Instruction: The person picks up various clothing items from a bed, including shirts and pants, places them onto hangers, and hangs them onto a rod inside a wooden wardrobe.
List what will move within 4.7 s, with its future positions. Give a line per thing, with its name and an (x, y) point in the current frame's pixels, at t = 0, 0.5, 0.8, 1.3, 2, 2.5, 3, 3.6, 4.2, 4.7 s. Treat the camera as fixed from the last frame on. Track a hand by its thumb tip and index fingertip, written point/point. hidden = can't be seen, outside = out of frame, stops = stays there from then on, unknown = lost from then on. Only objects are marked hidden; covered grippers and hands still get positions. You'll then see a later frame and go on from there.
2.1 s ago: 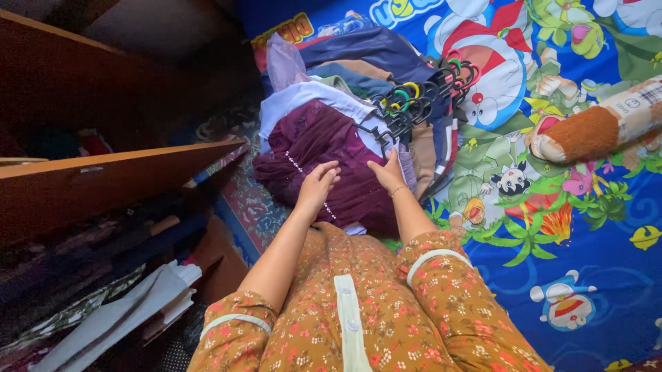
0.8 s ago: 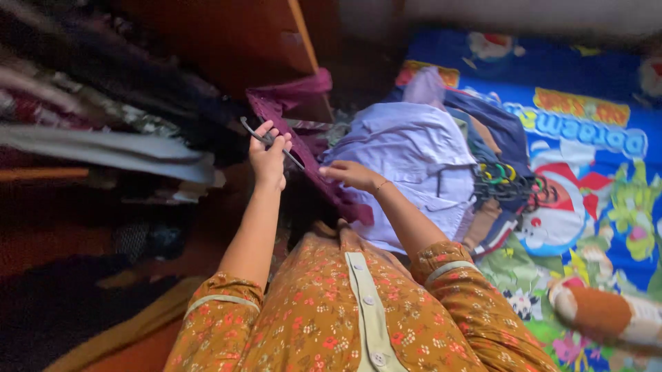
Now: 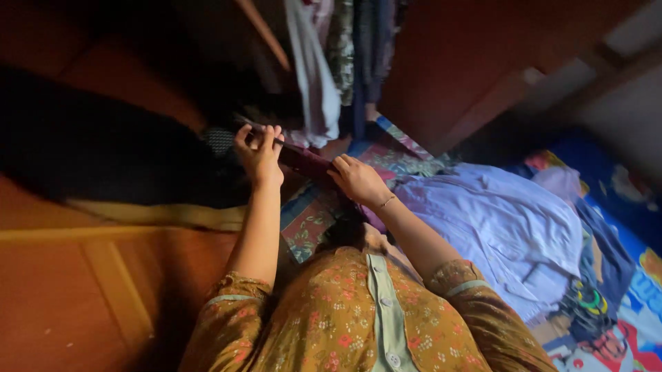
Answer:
maroon dress on hanger: (308, 165) (245, 149) (177, 114) (173, 131) (183, 130) (186, 148) (168, 163) stops
left hand: (269, 130)/(249, 126) (170, 136)/(157, 122) (101, 162)/(108, 133) (82, 171)/(80, 148) (192, 158)/(210, 173) (224, 180)/(212, 188) (246, 188)/(272, 215) (292, 166)/(296, 172) (377, 164)/(373, 167) (471, 230)/(466, 229)
right hand: (330, 174)/(337, 167) (171, 89)/(183, 81) (118, 148)/(92, 97) (126, 174)/(102, 128) (222, 187)/(212, 179) (286, 165)/(275, 163) (280, 159)/(278, 155) (340, 170)/(328, 157) (428, 190)/(425, 184) (475, 261)/(479, 259)

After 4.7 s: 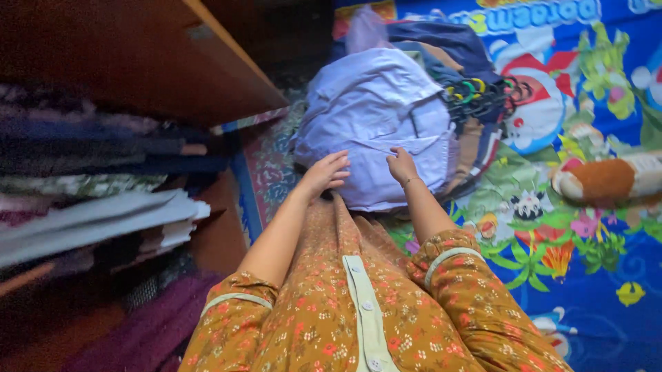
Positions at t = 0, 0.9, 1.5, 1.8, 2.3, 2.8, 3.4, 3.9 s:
white shirt on hanger: (378, 124) (399, 111) (350, 86) (286, 127) (210, 231) (143, 348) outside outside
left hand: (343, 159)/(346, 153) (364, 150)/(365, 150) (345, 138)/(329, 125) (294, 158)/(254, 152) (240, 207)/(228, 203) (180, 285)/(165, 301) outside outside
right hand: (387, 154)/(391, 146) (420, 156)/(438, 151) (349, 152)/(351, 146) (314, 175)/(317, 170) (262, 223)/(268, 213) (246, 264)/(245, 263) outside outside

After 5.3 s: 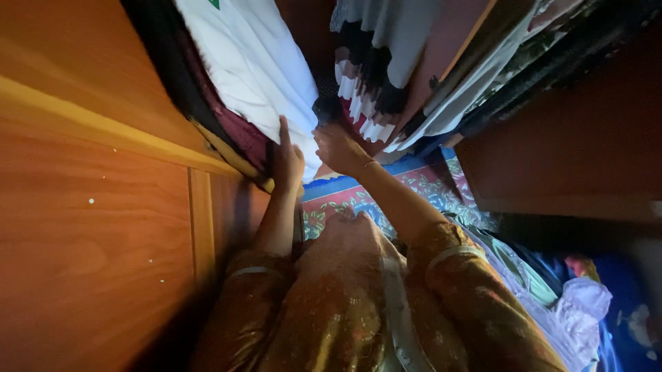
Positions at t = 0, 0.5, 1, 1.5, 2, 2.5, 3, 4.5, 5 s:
white shirt on hanger: (253, 72) (214, 71) stops
lilac dress on hanger: (559, 315) (559, 315) (559, 315) (559, 315) (559, 315) (559, 315) (494, 318) (569, 296) (569, 237)
left hand: (293, 146)/(281, 118) (336, 173)/(324, 152) (385, 162)/(388, 157) (459, 208)/(460, 207) (506, 290)/(503, 290) (493, 328)/(488, 326) (503, 326)/(496, 323) (590, 256)/(598, 253) (581, 167)/(577, 155)
right hand: (317, 153)/(312, 128) (342, 163)/(338, 139) (408, 185)/(416, 167) (474, 262)/(489, 255) (476, 358)/(487, 363) outside (489, 357)/(485, 361) (584, 314)/(614, 307) outside

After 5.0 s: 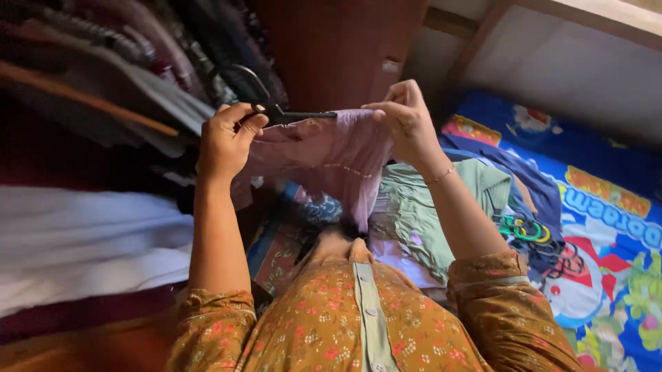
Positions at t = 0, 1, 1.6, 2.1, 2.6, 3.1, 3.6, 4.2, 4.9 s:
lilac dress on hanger: (316, 155) (231, 209) (140, 209) (100, 207) (104, 220) (121, 242) (125, 252) stops
left hand: (266, 115)/(261, 110) (120, 196)/(81, 183) (51, 251)/(26, 242) (6, 264)/outside (38, 271)/(0, 256) (160, 270)/(130, 255) (229, 257)/(237, 264) (226, 224)/(220, 215) (334, 219)/(334, 207)
right hand: (373, 117)/(368, 109) (236, 180)/(234, 173) (48, 202)/(41, 198) (53, 276)/(38, 256) (117, 278)/(92, 264) (196, 237)/(181, 225) (200, 231)/(183, 220) (231, 211)/(220, 198) (356, 205)/(360, 189)

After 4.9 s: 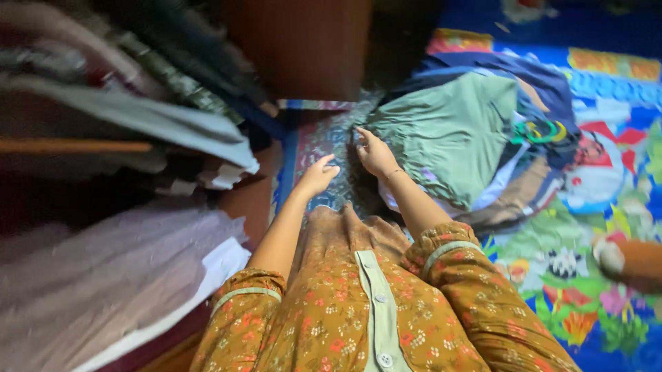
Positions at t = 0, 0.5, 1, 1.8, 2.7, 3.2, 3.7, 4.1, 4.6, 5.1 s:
sage green dress on hanger: (445, 134) (445, 134) (466, 129) (459, 121) (317, 197) (264, 276) (236, 301) (209, 325) (155, 318) (107, 335)
left hand: (339, 168)/(335, 154) (418, 171)/(417, 161) (433, 163)/(431, 156) (417, 150)/(415, 143) (307, 179)/(302, 167) (265, 217)/(258, 209) (213, 251)/(207, 243) (164, 288)/(162, 276) outside outside
right hand: (359, 148)/(359, 128) (441, 175)/(448, 166) (463, 171)/(470, 166) (448, 143)/(451, 152) (328, 179)/(333, 174) (286, 216)/(286, 211) (271, 217)/(265, 210) (265, 229)/(268, 222) (195, 227)/(191, 223) (22, 330)/outside

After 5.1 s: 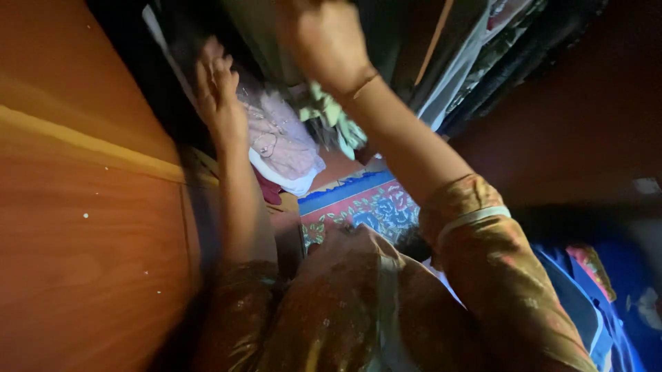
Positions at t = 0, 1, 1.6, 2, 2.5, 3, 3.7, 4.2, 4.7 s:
sage green dress on hanger: (310, 83) (263, 62) (244, 83) (228, 86) (185, 80) stops
left hand: (218, 63)/(212, 42) (233, 60)/(221, 13) (280, 120)/(266, 113) (298, 140)/(292, 144) (339, 134)/(348, 133) (425, 147)/(431, 146) (496, 245)/(496, 247) (505, 285)/(501, 286) (501, 281)/(496, 281)
right hand: (291, 18)/outside (282, 131)/(276, 86) (323, 117)/(325, 86) (330, 124)/(332, 97) (370, 127)/(378, 113) (454, 173)/(466, 157) (483, 288)/(492, 288) (471, 331)/(473, 337) (472, 323)/(470, 335)

